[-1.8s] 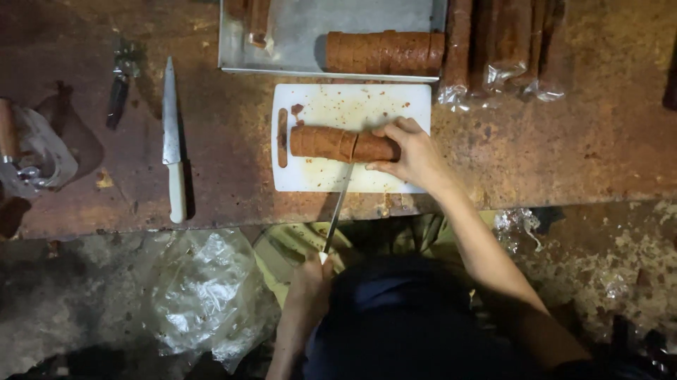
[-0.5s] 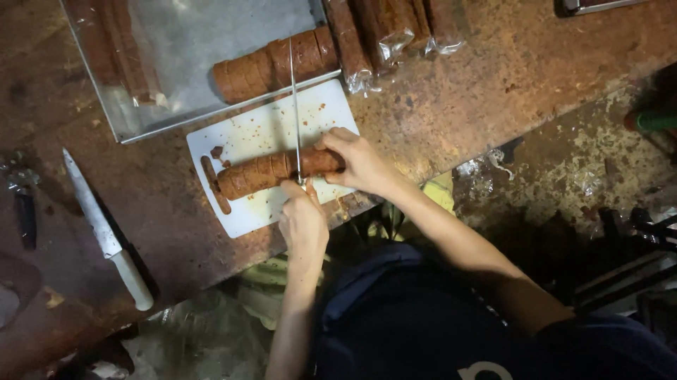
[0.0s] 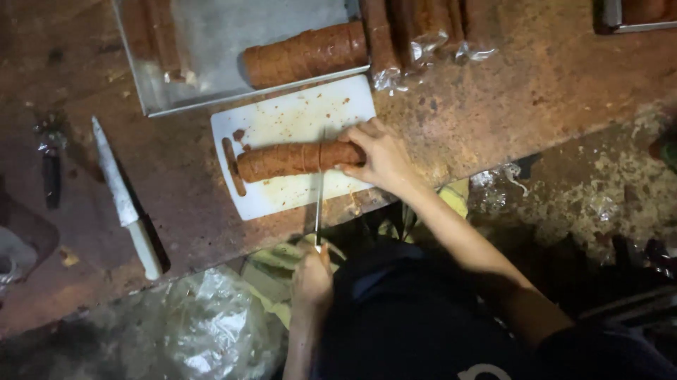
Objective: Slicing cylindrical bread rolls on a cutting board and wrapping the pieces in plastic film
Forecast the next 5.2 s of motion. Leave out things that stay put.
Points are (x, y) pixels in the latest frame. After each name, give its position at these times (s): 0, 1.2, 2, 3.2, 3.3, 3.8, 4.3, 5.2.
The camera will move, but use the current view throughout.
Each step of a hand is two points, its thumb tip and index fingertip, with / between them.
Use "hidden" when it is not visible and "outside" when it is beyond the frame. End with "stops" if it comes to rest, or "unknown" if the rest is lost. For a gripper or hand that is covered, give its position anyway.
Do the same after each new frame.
white-handled chef's knife: (319, 201) (329, 191) (341, 128) (349, 148) (348, 181) (352, 163) (189, 196) (196, 194)
brown cylindrical bread roll: (300, 159) (286, 163) (289, 161) (285, 160) (290, 161) (293, 159) (281, 162) outside
left hand: (326, 244)/(316, 254) (329, 245)/(322, 258) (335, 186)/(326, 192) (342, 205)/(330, 205) (340, 235)/(328, 234) (339, 221)/(327, 224) (215, 232)/(188, 249) (251, 17)/outside
right hand: (339, 170)/(342, 141) (336, 173)/(338, 152) (344, 173)/(346, 152) (350, 178)/(356, 155) (355, 174)/(357, 156) (358, 173)/(359, 150) (334, 182)/(313, 143) (292, 3)/outside

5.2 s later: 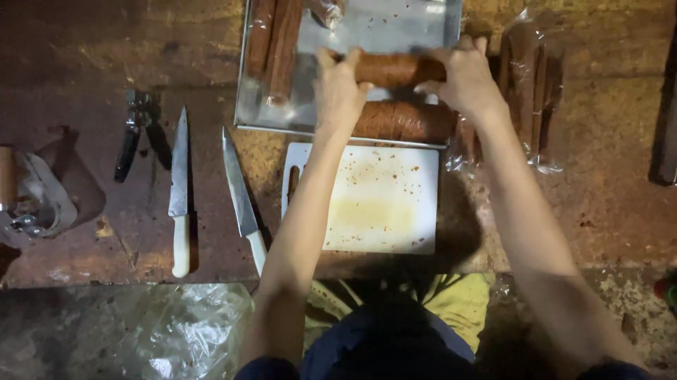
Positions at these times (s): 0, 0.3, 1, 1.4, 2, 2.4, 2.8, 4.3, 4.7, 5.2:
white-handled chef's knife: (242, 206) (242, 206) (242, 206) (242, 206) (242, 206) (242, 206) (242, 206) (325, 246) (328, 217) (340, 220)
brown cylindrical bread roll: (397, 70) (400, 89) (397, 81) stops
brown cylindrical bread roll: hidden hidden (378, 121) (361, 227) (393, 214) (380, 216) (377, 223) (373, 213) stops
clear plastic film wrapper: hidden hidden (375, 126) (362, 222) (184, 234) (167, 366) outside stops
left hand: (371, 86)/(360, 53) (362, 86)/(364, 73) (310, 170)/(346, 163) (358, 219)/(355, 207) (117, 344)/(109, 336) (205, 377)/outside (203, 311)/(206, 306) (328, 301)/(327, 304) (336, 269)/(321, 271) (336, 269)/(330, 267)
right hand: (416, 90)/(418, 43) (421, 17)/(424, 5) (408, 102)/(380, 73) (360, 197)/(374, 167) (373, 217)/(372, 180) (358, 235)/(351, 197) (362, 238)/(352, 204) (345, 226)/(350, 204) (360, 234)/(358, 205) (354, 228)/(360, 203)

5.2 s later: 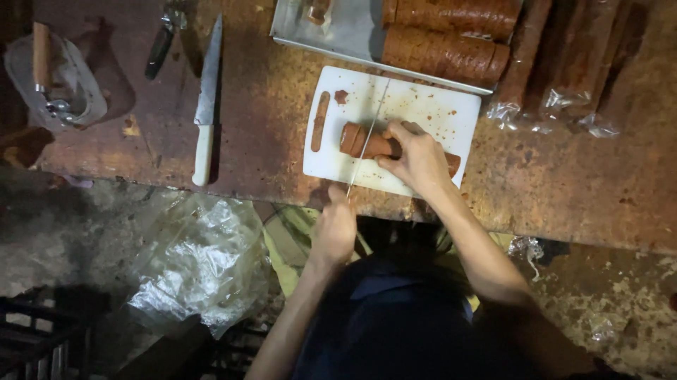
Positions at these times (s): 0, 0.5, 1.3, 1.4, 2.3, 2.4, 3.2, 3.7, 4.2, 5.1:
white-handled chef's knife: (360, 160) (358, 175) (352, 202) (351, 199) (374, 178) (361, 201) (412, 132) (366, 206) (432, 129) (448, 142)
left hand: (349, 200)/(343, 200) (359, 219)/(340, 204) (348, 255)/(332, 252) (347, 257)/(331, 242) (365, 228)/(351, 226) (350, 263)/(340, 258) (400, 182)/(385, 185) (358, 255)/(339, 244) (427, 171)/(406, 173) (435, 189)/(418, 192)
right hand: (375, 162)/(385, 137) (391, 168)/(398, 140) (394, 171)/(398, 143) (397, 176)/(401, 145) (405, 173)/(415, 151) (405, 173)/(413, 148) (415, 177)/(427, 155) (422, 177)/(429, 152) (422, 184)/(436, 163) (438, 186)/(450, 163)

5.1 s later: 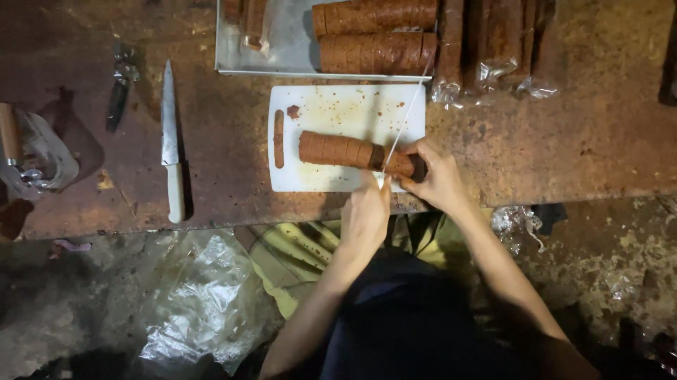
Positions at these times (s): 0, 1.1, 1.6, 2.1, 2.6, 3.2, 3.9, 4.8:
white-handled chef's knife: (398, 137) (371, 203) (419, 136) (371, 219) (324, 153) (229, 156) stops
left hand: (390, 183)/(377, 189) (363, 243)/(347, 248) (407, 179)/(390, 181) (353, 265)/(338, 261) (307, 214)/(296, 210) (310, 174)/(293, 148) (313, 173)/(297, 134) (309, 149)/(310, 114)
right hand: (398, 180)/(402, 156) (407, 181)/(412, 158) (410, 178)/(416, 159) (410, 179)/(414, 160) (401, 181)/(408, 150) (403, 173)/(391, 134) (379, 173)/(373, 133) (367, 153)/(363, 127)

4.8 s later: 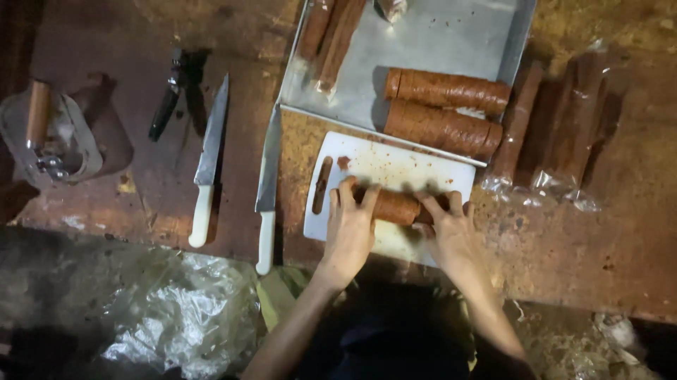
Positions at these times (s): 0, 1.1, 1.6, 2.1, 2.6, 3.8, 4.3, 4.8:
brown cylindrical bread roll: (396, 206) (459, 63) stops
brown cylindrical bread roll: hidden outside (430, 90) (395, 235) (391, 236) (416, 239) (418, 225) (396, 237)
clear plastic film wrapper: hidden outside (428, 92) (394, 231) (394, 235) (381, 267) (182, 248) (159, 351)
left hand: (366, 214)/(378, 181) (360, 106)/(358, 90) (341, 159)/(375, 157) (371, 222)/(377, 214) (378, 228)/(375, 229) (369, 244)/(381, 233) (108, 335)/(111, 336) (204, 361)/(199, 354)
right hand: (419, 226)/(420, 199) outside (481, 92)/(450, 42) (394, 194)/(406, 178) (403, 188)/(421, 183) (425, 200)/(407, 190) (410, 239)/(405, 192) (384, 244)/(386, 197)

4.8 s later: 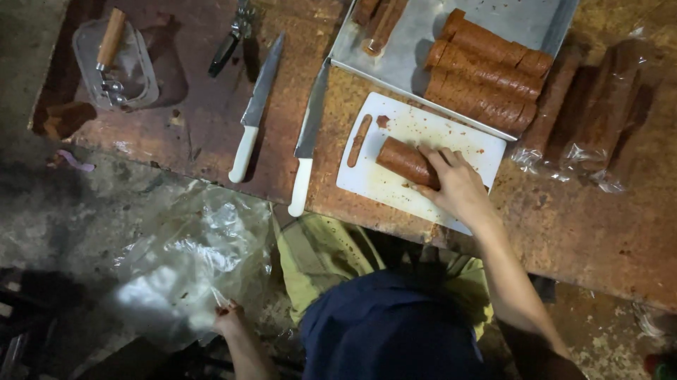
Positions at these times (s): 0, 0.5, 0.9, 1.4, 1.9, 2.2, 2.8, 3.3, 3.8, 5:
white-handled chef's knife: (308, 139) (308, 139) (329, 148) (398, 129) (355, 202) (392, 156) (366, 203) (415, 142) (375, 206) (380, 215)
clear plastic film wrapper: (175, 285) (190, 272) stops
left hand: (213, 305)/(210, 297) (283, 184)/(263, 171) (335, 192)/(320, 169) (386, 170)/(373, 174) (351, 243)/(333, 246) (385, 202)/(369, 198) (364, 245)/(343, 248) (405, 184)/(393, 185) (373, 245)/(354, 248) (373, 255)/(351, 248)
right hand: (412, 188)/(420, 144) (409, 188)/(409, 149) (396, 183)/(397, 143) (395, 176)/(404, 151) (397, 179)/(405, 151) (402, 181)/(414, 155) (403, 178)/(414, 152) (412, 185)/(423, 158) (414, 181)/(425, 155) (436, 198)/(444, 164)

